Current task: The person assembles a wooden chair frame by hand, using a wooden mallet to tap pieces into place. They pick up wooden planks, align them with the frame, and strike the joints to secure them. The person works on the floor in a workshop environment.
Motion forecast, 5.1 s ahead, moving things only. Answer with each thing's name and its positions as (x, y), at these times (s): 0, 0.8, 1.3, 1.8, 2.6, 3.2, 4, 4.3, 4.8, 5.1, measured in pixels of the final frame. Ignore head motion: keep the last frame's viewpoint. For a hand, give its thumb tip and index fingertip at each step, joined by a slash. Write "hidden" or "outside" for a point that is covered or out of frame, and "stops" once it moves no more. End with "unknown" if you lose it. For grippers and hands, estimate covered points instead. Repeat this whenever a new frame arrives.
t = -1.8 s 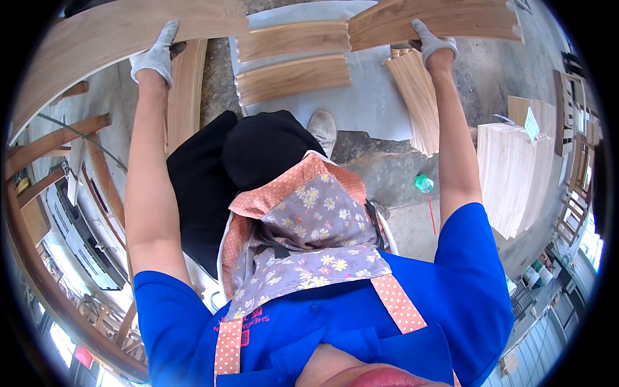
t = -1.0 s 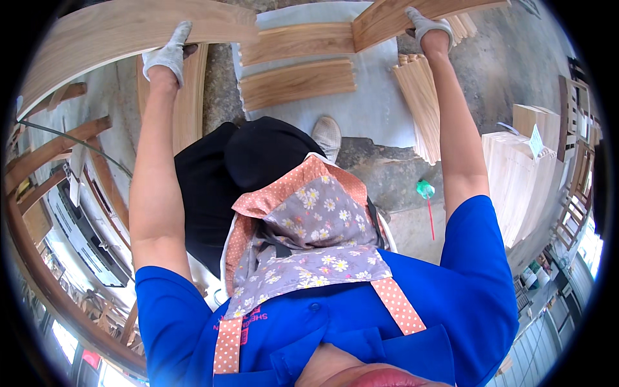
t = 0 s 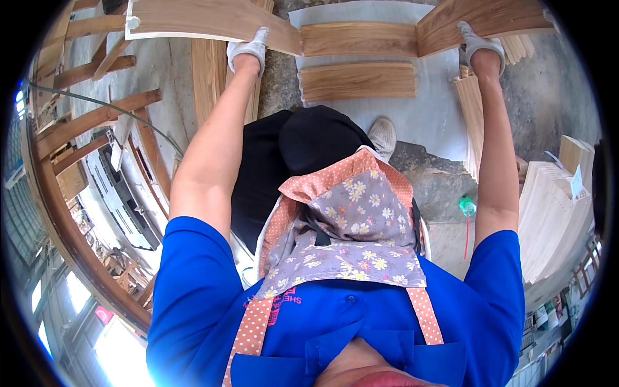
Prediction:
long wooden plank with notched ends: (221, 20) (219, 20) (219, 19) (220, 23) (242, 11) (225, 9) stops
long wooden plank with notched ends: (476, 19) (470, 24) (470, 26) (469, 26) (449, 36) (447, 38) (443, 40) (428, 19) (435, 2) outside
mallet with wooden handle: hidden hidden hidden hidden hidden (412, 226) (409, 200) (404, 195) (521, 126) hidden
left hand: (264, 30)/(248, 29) (261, 30)/(242, 33) (261, 33)/(242, 30) (264, 33)/(251, 34) (286, 34)/(268, 29) (245, 53)/(240, 56) outside outside outside outside
right hand: (465, 30)/(465, 15) (459, 22)/(472, 24) (458, 22)/(472, 27) (457, 22)/(465, 23) (448, 18)/(456, 19) (429, 196)/(433, 195) (401, 197)/(402, 200) (390, 199)/(386, 199) (487, 132)/(488, 135) unknown

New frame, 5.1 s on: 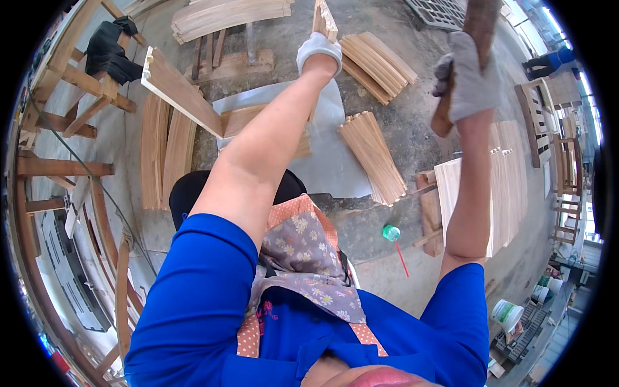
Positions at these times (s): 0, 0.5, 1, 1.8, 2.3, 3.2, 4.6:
long wooden plank with notched ends: (184, 95) (184, 95) (199, 99) (203, 107) (189, 89) (185, 92) (185, 92)
long wooden plank with notched ends: (321, 63) (314, 79) (314, 79) (314, 79) (314, 79) (320, 105) (325, 65)
short wooden plank with notched ends: (302, 147) (302, 147) (302, 147) (302, 147) (302, 147) (302, 147) (268, 153)
mallet with wooden handle: (469, 53) (408, 93) (348, 49) (253, 60) (306, 107) (430, 106) (343, 212)
left hand: (335, 41)/(322, 44) (318, 87)/(304, 88) (194, 64)/(172, 71) (189, 66)/(186, 75) (214, 99)/(200, 105) (346, 39)/(332, 38) (270, 170)/(267, 135)
right hand: (438, 39)/(435, 51) (389, 78)/(398, 83) (338, 51)/(351, 59) (161, 15)/(208, 21) (272, 47)/(287, 57) (414, 96)/(422, 101) (348, 239)/(358, 229)

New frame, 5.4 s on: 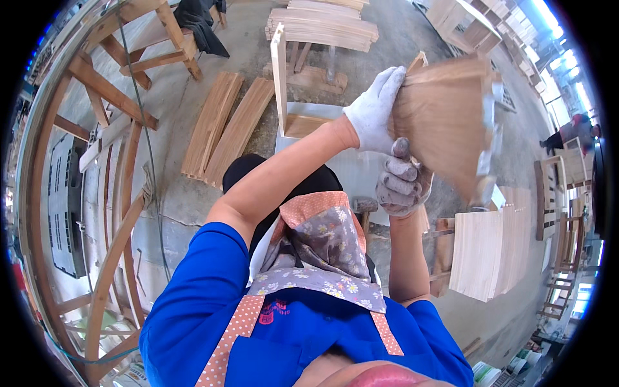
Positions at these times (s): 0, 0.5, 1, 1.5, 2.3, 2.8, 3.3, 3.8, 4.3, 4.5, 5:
long wooden plank with notched ends: (280, 79) (283, 51) (285, 56) (285, 59) (284, 67) stops
long wooden plank with notched ends: (418, 64) (418, 64) (418, 64) (418, 64) (402, 114) (394, 112) stops
short wooden plank with notched ends: (443, 116) (379, 44) (347, 40) (353, 44) (375, 50) (370, 51) (360, 43) (361, 50) stops
mallet with wooden handle: (366, 215) (366, 215) (366, 215) (366, 215) (366, 215) (366, 215) (364, 234) (461, 136) (472, 94) (473, 102) (483, 111)
left hand: (401, 141)/(399, 70) (267, 52)/(260, 44) (297, 52)/(273, 47) (298, 55)/(276, 50) (379, 81)/(390, 42) (374, 76)/(390, 41) (379, 78)/(390, 39) (378, 77)/(384, 35) (384, 79)/(389, 40) (384, 78)/(390, 42) (382, 74)/(392, 40)
right hand: (436, 154)/(397, 141) (390, 53)/(382, 48) (346, 44)/(342, 46) (344, 52)/(336, 59) (403, 90)/(413, 80) (395, 164)/(397, 162) (353, 246)/(357, 247) (434, 148)/(438, 149) (455, 98)/(459, 97) (454, 109)/(460, 110) (462, 130)/(468, 127)

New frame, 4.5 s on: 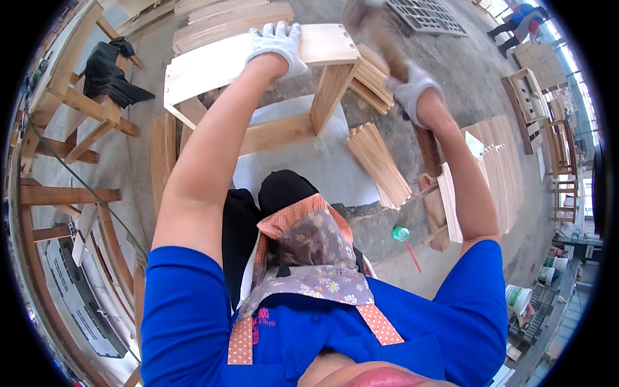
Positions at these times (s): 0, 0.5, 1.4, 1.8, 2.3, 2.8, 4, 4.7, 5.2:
long wooden plank with notched ends: (192, 112) (192, 112) (192, 112) (192, 112) (192, 112) (192, 112) (183, 105) (196, 142) (200, 142)
short wooden plank with notched ends: (259, 54) (257, 55) (253, 55) (256, 53) hidden hidden (248, 56) (207, 69) (197, 83)
mallet with wooden handle: (402, 77) (418, 87) (414, 64) (395, 70) (397, 48) (411, 69) (381, 82) (122, 103) (135, 150)
right hand: (387, 77)/(395, 72) (402, 99)/(410, 90) (397, 75)/(404, 72) (387, 72)/(394, 69) (382, 55)/(388, 55) (394, 73)/(401, 72) (387, 89)/(394, 87) (202, 66)/(220, 55) (215, 101)/(232, 85)

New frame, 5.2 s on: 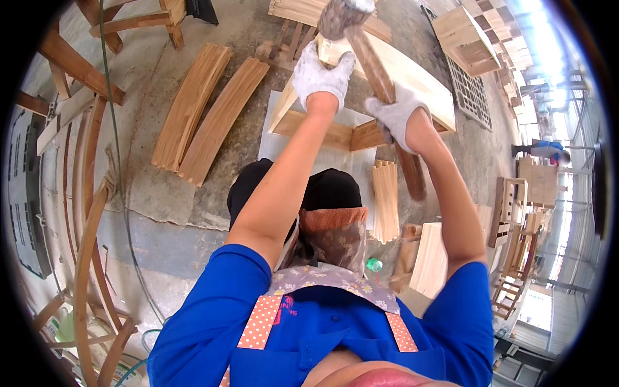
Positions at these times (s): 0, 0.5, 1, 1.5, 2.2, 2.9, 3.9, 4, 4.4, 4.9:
long wooden plank with notched ends: (286, 100) (285, 101) (277, 108) (279, 109) (281, 111) (279, 111) (312, 54) (311, 55) (310, 57) (311, 51)
short wooden plank with notched ends: (392, 70) (373, 56) (403, 80) stops
mallet with wooden handle: (383, 89) (403, 79) (431, 63) (468, 65) (379, 93) (409, 73) (434, 111) (463, 123) (458, 172) (436, 117)
left hand: (350, 60)/(311, 47) (347, 68)/(312, 45) (323, 66)/(308, 53) (320, 67)/(307, 58) (324, 67)/(310, 61) (320, 70)/(309, 61) (321, 70)/(306, 59) (327, 71)/(306, 50) (331, 69)/(313, 45) (345, 73)/(305, 45)
right hand: (380, 91)/(390, 87) (384, 82)/(391, 81) (405, 45)/(411, 54) (435, 43)/(437, 42) (372, 95)/(385, 89) (387, 63)/(402, 64) (414, 115)/(415, 119) (442, 124)/(438, 128) (449, 171)/(442, 172) (426, 113)/(423, 121)

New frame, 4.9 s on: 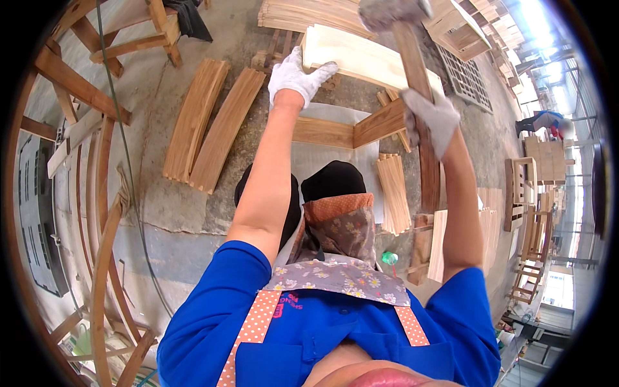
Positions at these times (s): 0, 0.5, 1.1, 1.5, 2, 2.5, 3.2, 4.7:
long wooden plank with notched ends: (301, 53) (297, 52) (286, 107) (291, 103) (289, 92) (272, 89) (224, 94) (415, 171)
long wooden plank with notched ends: (385, 120) (385, 120) (385, 120) (385, 120) (385, 120) (394, 113) (288, 39) (282, 103)
short wooden plank with notched ends: (319, 133) (319, 133) (319, 133) (319, 133) (319, 133) (319, 133) (328, 116) (379, 107)
short wooden plank with notched ends: (372, 58) (372, 58) (372, 58) (372, 58) (372, 58) (372, 58) (228, 21) (437, 181)
mallet with wooden handle: (420, 95) (386, 55) (440, 129) (479, 164) (477, 146) (445, 111) (442, 155) (449, 180)
left hand: (334, 69)/(295, 49) (331, 68)/(294, 51) (322, 68)/(302, 54) (313, 59)/(293, 47) (295, 54)/(274, 52) (367, 141)/(351, 108) (341, 79)/(328, 77) (276, 105)/(296, 102)
right hand: (408, 91)/(409, 101) (358, 50)/(368, 57) (427, 124)/(424, 129) (474, 154)/(471, 157) (469, 135)/(468, 138) (436, 99)/(433, 94) (439, 148)/(431, 142) (453, 172)/(448, 164)

